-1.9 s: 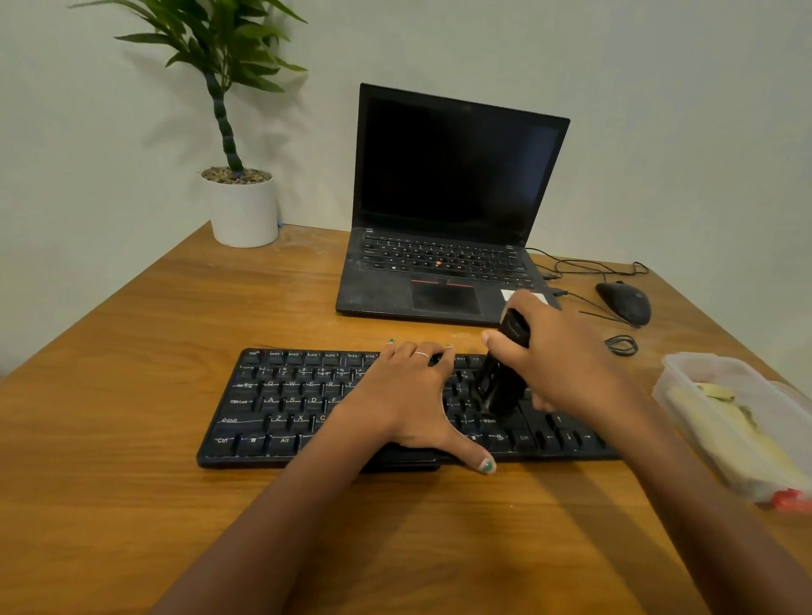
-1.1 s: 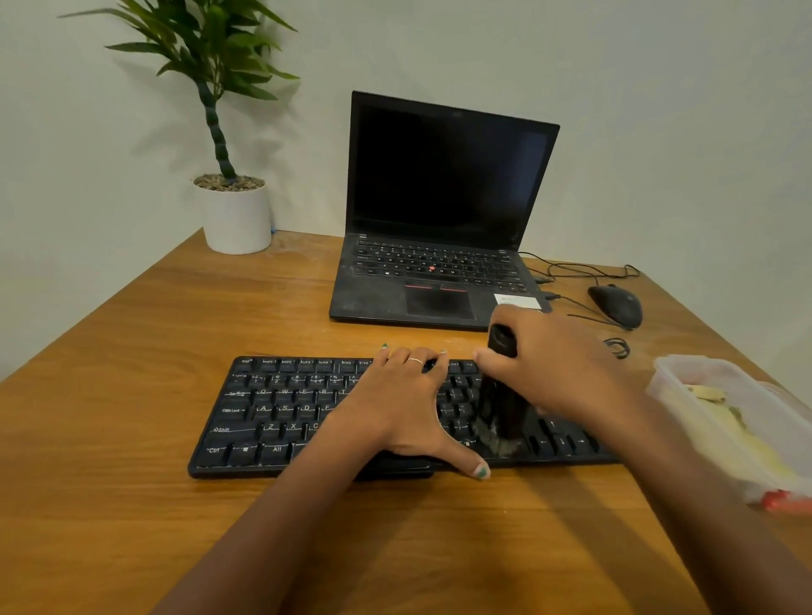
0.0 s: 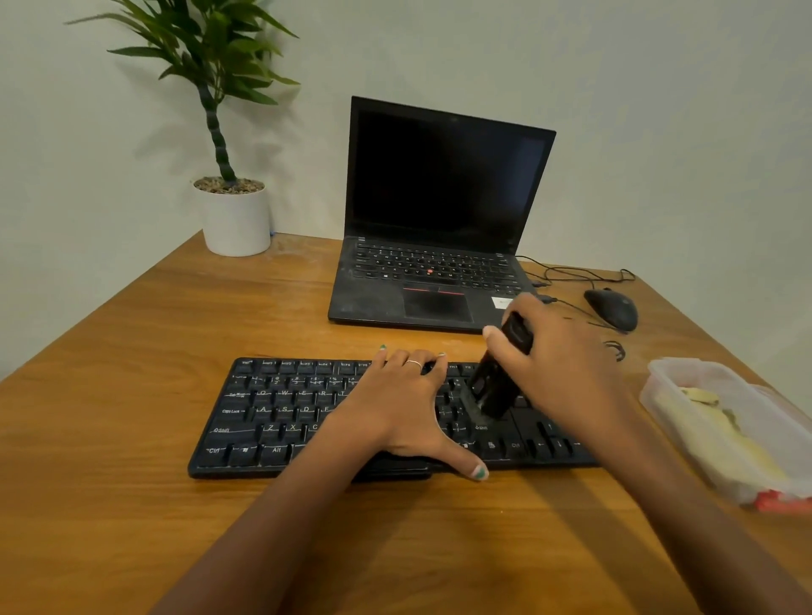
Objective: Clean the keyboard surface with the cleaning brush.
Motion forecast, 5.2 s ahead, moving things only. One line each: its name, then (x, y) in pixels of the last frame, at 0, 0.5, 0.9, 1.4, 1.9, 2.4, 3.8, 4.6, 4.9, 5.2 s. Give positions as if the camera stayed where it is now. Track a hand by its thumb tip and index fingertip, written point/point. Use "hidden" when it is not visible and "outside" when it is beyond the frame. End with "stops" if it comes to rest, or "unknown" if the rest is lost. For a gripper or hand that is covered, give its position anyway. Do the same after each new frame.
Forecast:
black cleaning brush: (500, 369) (512, 406) (515, 389) (496, 364) (502, 358) (479, 344) (468, 343) (475, 347) (480, 363) (484, 369)
left hand: (480, 467)/(450, 348) (481, 468)/(451, 347) (479, 468)/(450, 347) (479, 467)/(450, 347) (477, 466)/(450, 345) (479, 465)/(440, 343) stops
right hand: (484, 326)/(498, 327) (477, 344)/(494, 341) (483, 331)/(501, 330) (480, 321)/(497, 321) (481, 309)/(500, 312) (460, 307)/(477, 304) (453, 304)/(468, 300) (449, 310)/(464, 304) (452, 326)/(469, 321) (457, 331)/(471, 326)

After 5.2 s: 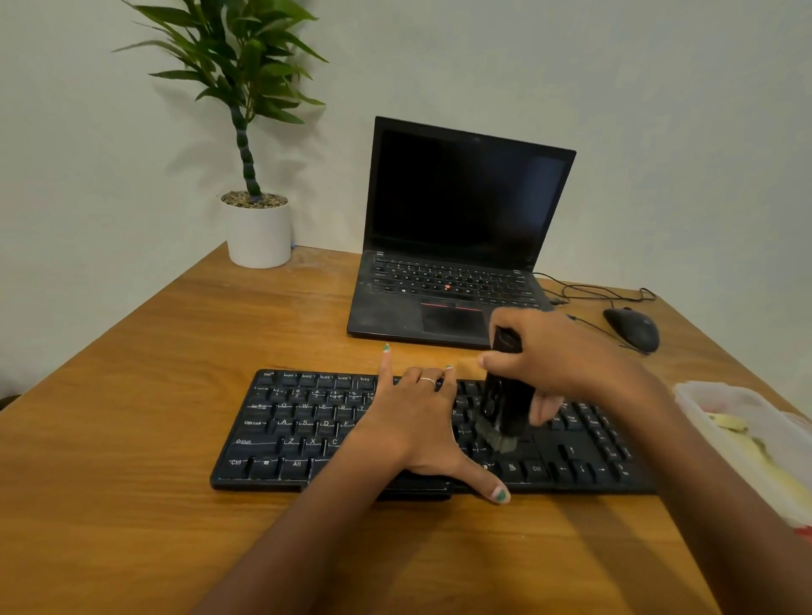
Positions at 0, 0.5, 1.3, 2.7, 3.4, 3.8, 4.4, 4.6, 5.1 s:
black cleaning brush: (506, 388) (501, 398) (492, 389) (504, 400) (500, 426) (511, 425) (505, 395) (504, 414) (495, 380)
left hand: (500, 489)/(455, 360) (499, 487)/(456, 363) (501, 487)/(459, 360) (478, 484)/(439, 378) (478, 488)/(437, 383) stops
right hand: (478, 349)/(492, 344) (476, 357)/(491, 354) (470, 352)/(485, 336) (487, 355)/(505, 357) (466, 375)/(479, 368) (477, 370)/(495, 374) (470, 347)/(485, 338) (474, 364)/(491, 363) (475, 338)/(490, 338)

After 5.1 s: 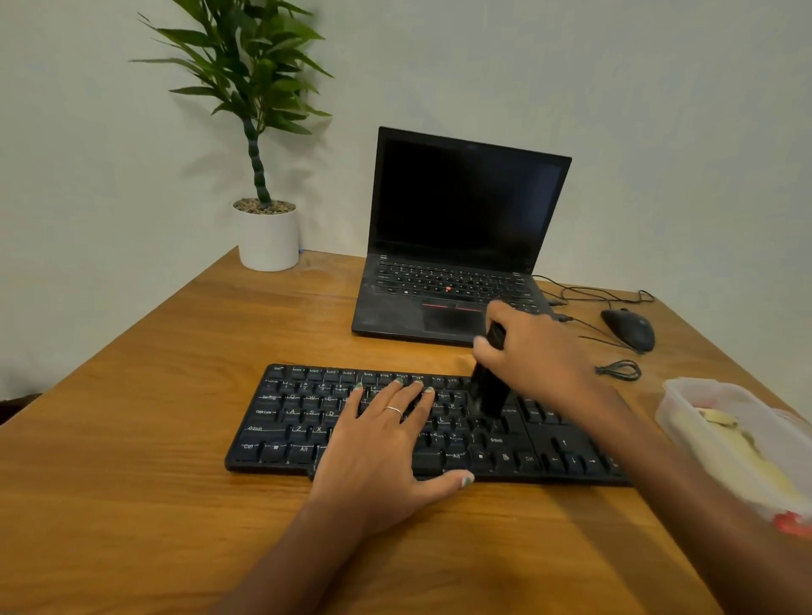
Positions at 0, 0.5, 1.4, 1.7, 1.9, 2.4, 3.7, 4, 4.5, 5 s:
black cleaning brush: (490, 374) (475, 357) (466, 359) (458, 352) (462, 339) (481, 365) (471, 383) (481, 395) (474, 407) (473, 402)
right hand: (471, 335)/(486, 335) (463, 316)/(478, 316) (448, 320)/(461, 318) (441, 320)/(455, 320) (448, 309)/(461, 307) (456, 322)/(472, 325) (446, 348)/(457, 338) (454, 356)/(471, 353) (447, 366)/(463, 360) (451, 358)/(467, 355)

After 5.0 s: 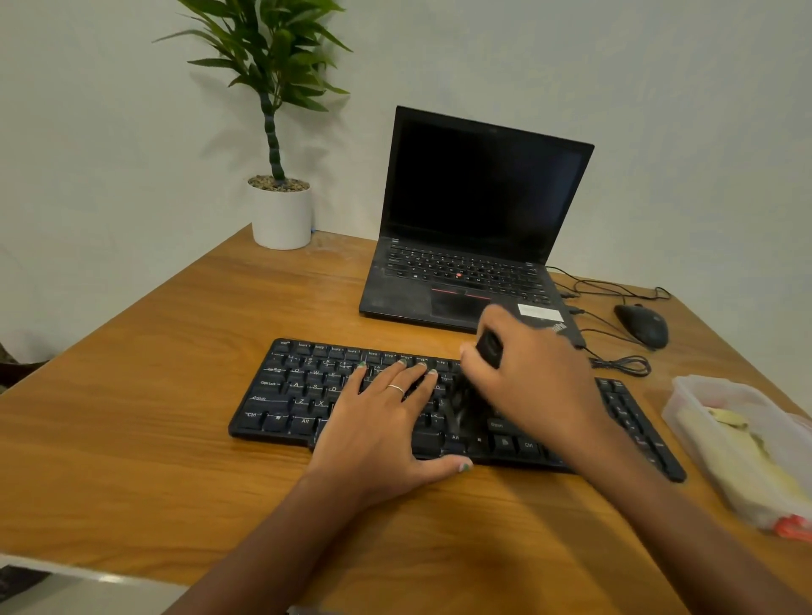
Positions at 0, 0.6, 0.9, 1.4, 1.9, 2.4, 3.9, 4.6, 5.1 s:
black cleaning brush: (475, 384) (469, 389) (464, 392) (489, 400) (473, 385) (470, 362) (463, 343) (458, 330) (467, 317)
right hand: (455, 339)/(471, 338) (452, 342)/(468, 339) (442, 343)/(459, 341) (458, 350)/(479, 349) (450, 346)/(468, 348) (452, 320)/(468, 314) (449, 308)/(462, 305) (437, 293)/(453, 294) (454, 288)/(471, 286)

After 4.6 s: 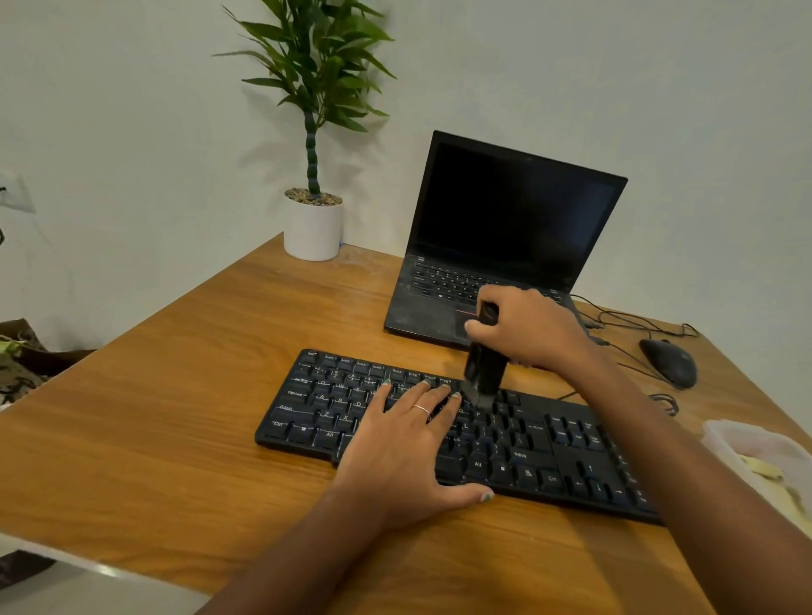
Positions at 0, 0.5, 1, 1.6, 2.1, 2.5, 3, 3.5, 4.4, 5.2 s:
black cleaning brush: (485, 355) (494, 342) (488, 348) (491, 366) (491, 380) (490, 371) (482, 382) (492, 375) (490, 406) (501, 389)
right hand: (466, 316)/(481, 319) (483, 312)/(500, 311) (481, 315)/(495, 317) (477, 329)/(492, 331) (479, 340)/(496, 346) (476, 334)/(492, 335) (467, 345)/(481, 344) (480, 335)/(495, 330) (471, 363)/(489, 363) (488, 348)/(506, 347)

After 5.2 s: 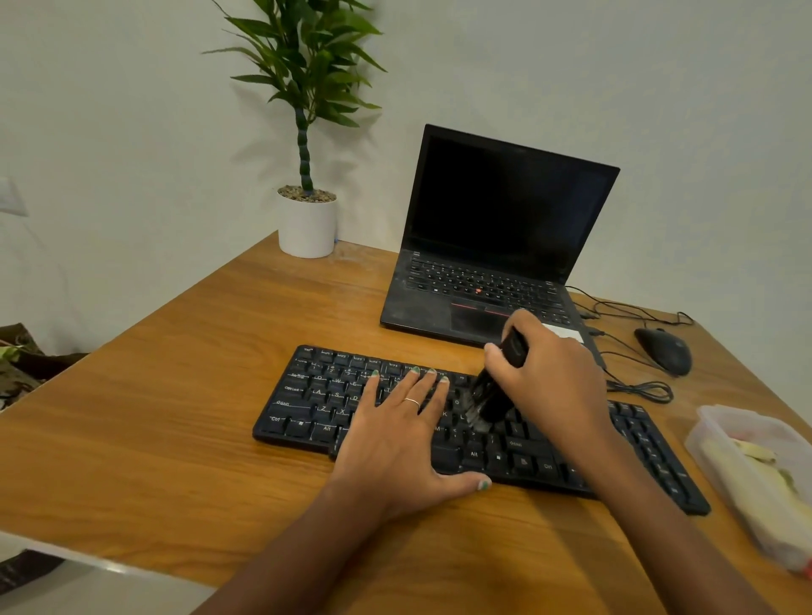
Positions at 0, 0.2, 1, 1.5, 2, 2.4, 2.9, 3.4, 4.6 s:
black cleaning brush: (496, 379) (474, 398) (527, 387) (524, 394) (503, 356) (464, 345) (462, 343) (473, 342) (464, 337)
left hand: (490, 475)/(449, 369) (490, 475)/(449, 370) (489, 474)/(450, 369) (489, 474)/(451, 369) (489, 472)/(449, 367) (488, 471)/(448, 367) (491, 473)/(447, 366) (484, 481)/(441, 365) (460, 477)/(420, 363)
right hand: (482, 340)/(500, 338) (456, 356)/(472, 356) (516, 344)/(534, 341) (503, 369)/(522, 364) (490, 322)/(507, 317) (451, 315)/(464, 306) (448, 307)/(464, 288) (448, 328)/(469, 290) (448, 336)/(469, 281)

